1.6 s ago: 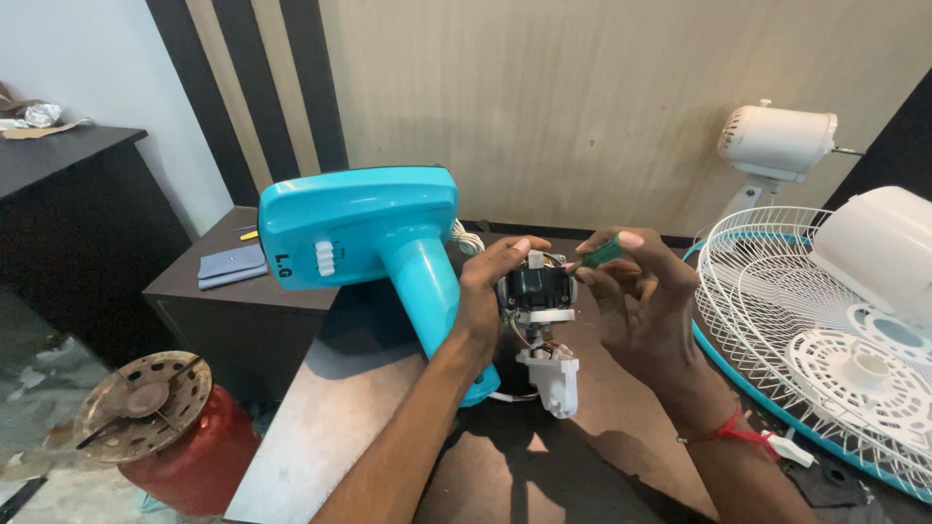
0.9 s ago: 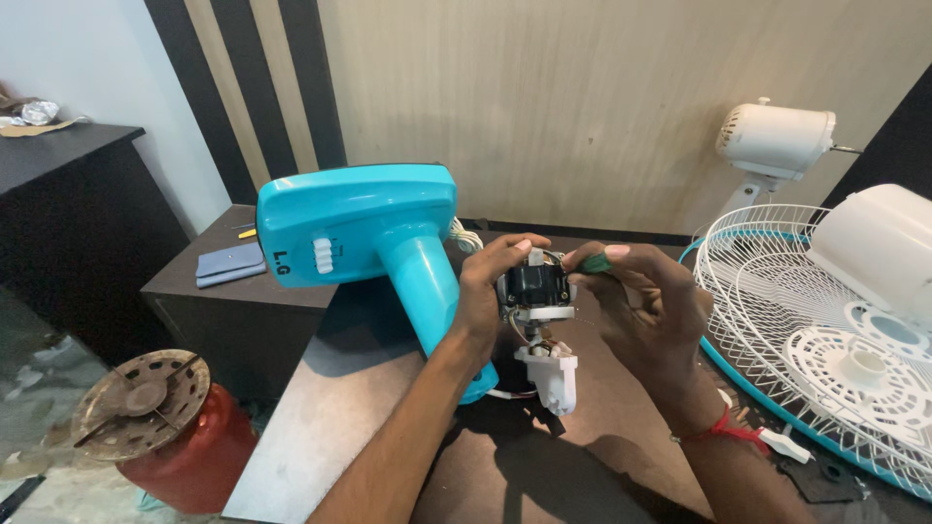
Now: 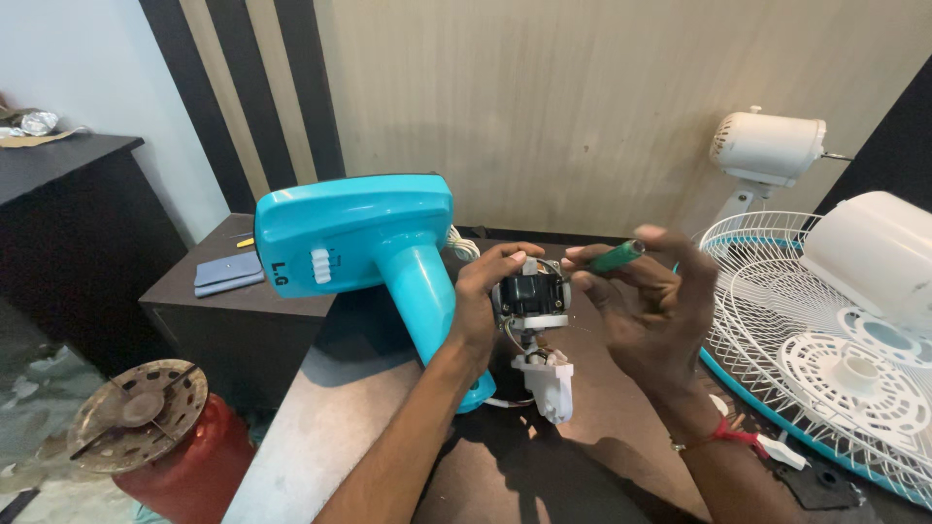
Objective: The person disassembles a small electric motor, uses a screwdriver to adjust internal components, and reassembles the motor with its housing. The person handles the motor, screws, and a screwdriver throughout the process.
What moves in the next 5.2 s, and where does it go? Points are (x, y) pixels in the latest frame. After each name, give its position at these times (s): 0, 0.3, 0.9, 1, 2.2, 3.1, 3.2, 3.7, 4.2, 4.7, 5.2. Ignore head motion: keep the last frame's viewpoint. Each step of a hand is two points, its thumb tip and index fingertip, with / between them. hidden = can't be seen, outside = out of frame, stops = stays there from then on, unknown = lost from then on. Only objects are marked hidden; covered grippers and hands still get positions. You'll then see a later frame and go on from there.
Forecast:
turquoise fan base with stem: (374, 258) (374, 258) (374, 258) (374, 258) (374, 258) (374, 258) (374, 258) (374, 258) (374, 258) (288, 276) (279, 263)
electric fan motor with white bracket: (533, 303) (533, 302) (528, 302) (535, 303) (563, 297) (561, 332) (561, 332) (546, 334) (527, 328) (524, 322) (520, 326)
green-handled screwdriver: (607, 261) (644, 245) (591, 286) (588, 285) (630, 299) (613, 320) (613, 320) hidden hidden hidden hidden
left hand: (516, 254)/(542, 251) (517, 254)/(542, 252) (514, 241)/(542, 241) (539, 272)/(537, 233) (573, 342)/(555, 260) (548, 373)/(574, 289) (549, 371)/(576, 287) (523, 366)/(569, 290) (498, 349)/(552, 277) (311, 239)/(254, 263) (318, 247)/(270, 290)
right hand: (583, 271)/(648, 227) (646, 246)/(655, 206) (557, 287)/(557, 268) (562, 293)/(554, 276) (605, 300)/(600, 309) (595, 392)/(591, 318) (588, 394)/(590, 294) (553, 399)/(583, 311) (512, 393)/(594, 294) (519, 391)/(585, 313) (520, 396)/(581, 313)

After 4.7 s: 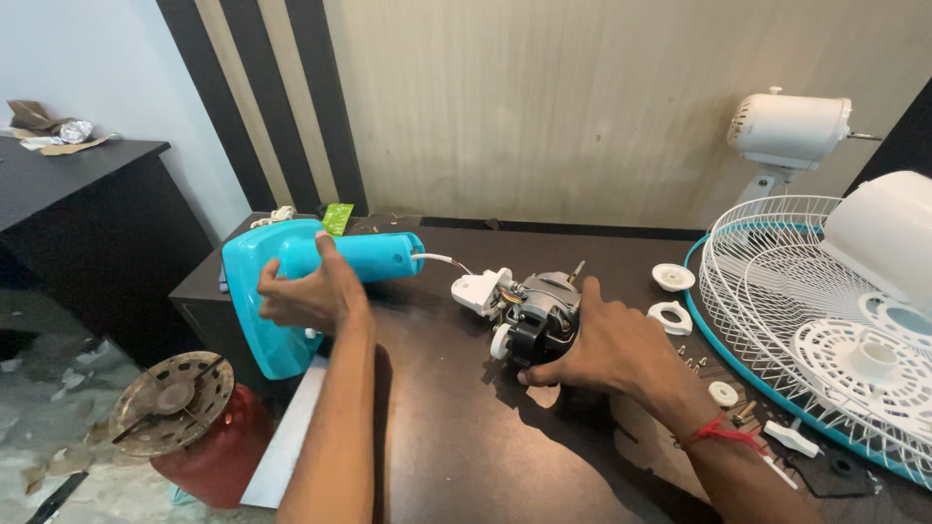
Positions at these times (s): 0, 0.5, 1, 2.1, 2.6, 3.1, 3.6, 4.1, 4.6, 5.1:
turquoise fan base with stem: (306, 272) (298, 260) (297, 219) (448, 224) (457, 224) (468, 223) (501, 224) stops
electric fan motor with white bracket: (536, 314) (532, 318) (541, 325) (568, 353) (552, 370) (526, 375) (500, 379) (505, 393) stops
green-handled screwdriver: hidden hidden hidden hidden hidden (694, 347) (665, 424) (613, 360) (625, 336) (635, 331)
left hand: (327, 237)/(275, 260) (335, 244)/(291, 287) (353, 227)/(284, 235) (451, 257)/(433, 208) (453, 269)/(435, 220) (442, 297)/(443, 229) (464, 301)/(465, 238) (476, 315)/(457, 240) (478, 280)/(441, 248) (478, 277)/(454, 253)
right hand: (530, 382)/(597, 305) (531, 386)/(592, 304) (536, 387)/(601, 310) (602, 430)/(609, 320) (585, 440)/(600, 332) (521, 421)/(596, 374) (468, 410)/(563, 402) (557, 379)/(595, 355) (605, 345)/(607, 315) (631, 348)/(636, 320)

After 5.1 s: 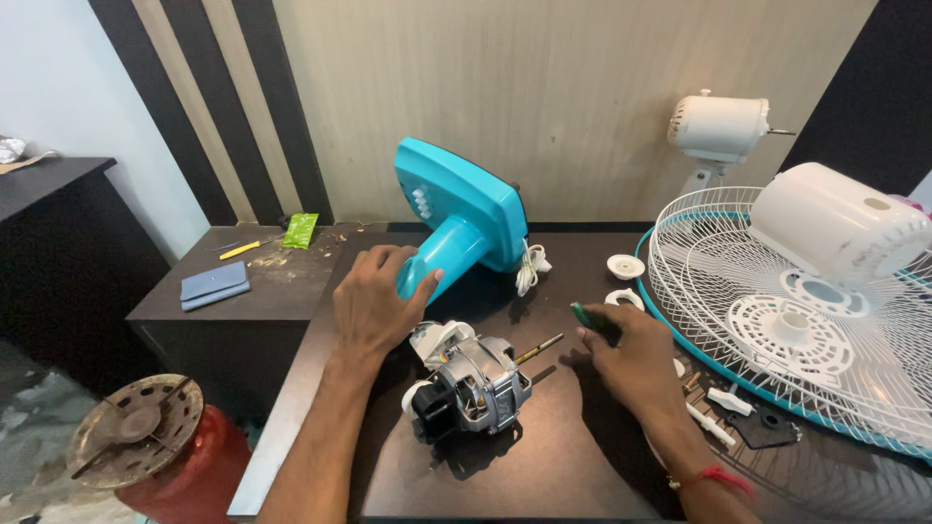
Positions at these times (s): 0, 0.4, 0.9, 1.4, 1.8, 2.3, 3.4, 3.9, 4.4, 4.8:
green-handled screwdriver: (585, 316) (693, 318) (746, 341) (716, 340) (718, 334) (717, 340) (644, 398) (646, 386) (610, 382) (560, 398)
small white plastic gear: (677, 368) (677, 368) (677, 368) (677, 368) (677, 368) (677, 368) (614, 382) (639, 382) (603, 375) (551, 386)
left hand: (439, 276)/(416, 255) (437, 277)/(419, 254) (444, 278)/(433, 256) (443, 278)/(436, 258) (443, 279)/(435, 258) (442, 281)/(435, 259) (442, 281)/(435, 259) (443, 280)/(435, 256) (408, 409)/(424, 331) (432, 441)/(448, 372)
right hand: (583, 332)/(587, 306) (689, 322)/(692, 300) (758, 348)/(771, 316) (733, 348)/(725, 315) (730, 340)/(728, 308) (729, 349)/(729, 316) (665, 425)/(624, 367) (652, 402)/(633, 360) (630, 406)/(616, 370) (580, 411)/(564, 385)

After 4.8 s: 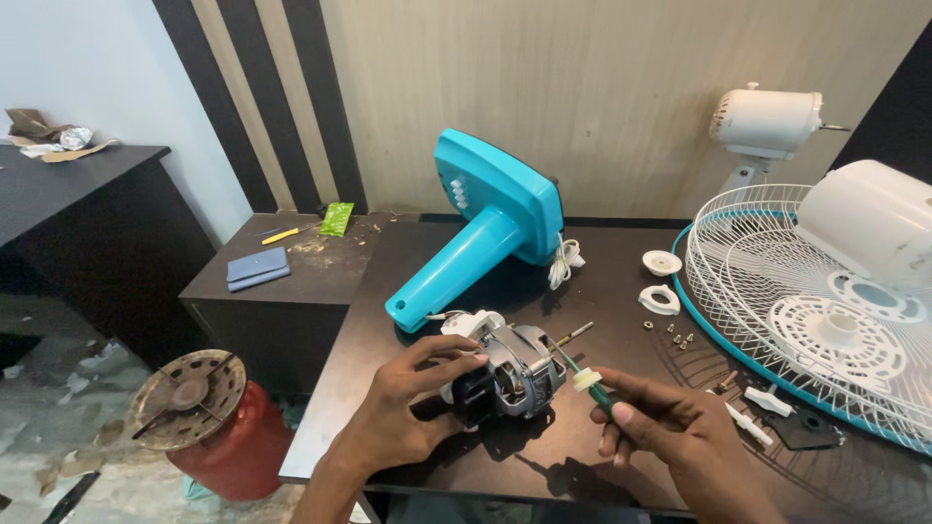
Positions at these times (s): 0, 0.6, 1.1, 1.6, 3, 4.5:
green-handled screwdriver: (596, 392) (564, 437) (542, 431) (551, 426) (520, 425) (564, 449)
small white plastic gear: (585, 380) (544, 427) (527, 424) (537, 419) hidden hidden
left hand: (467, 427)/(485, 360) (489, 445)/(489, 368) (500, 446)/(490, 374) (499, 444)/(485, 373) (503, 435)/(489, 404) (486, 418)/(482, 391)
right hand: (617, 406)/(599, 379) (579, 456)/(553, 415) (566, 460)/(531, 408) (570, 449)/(541, 404) (517, 434)/(499, 394) (564, 461)/(563, 442)

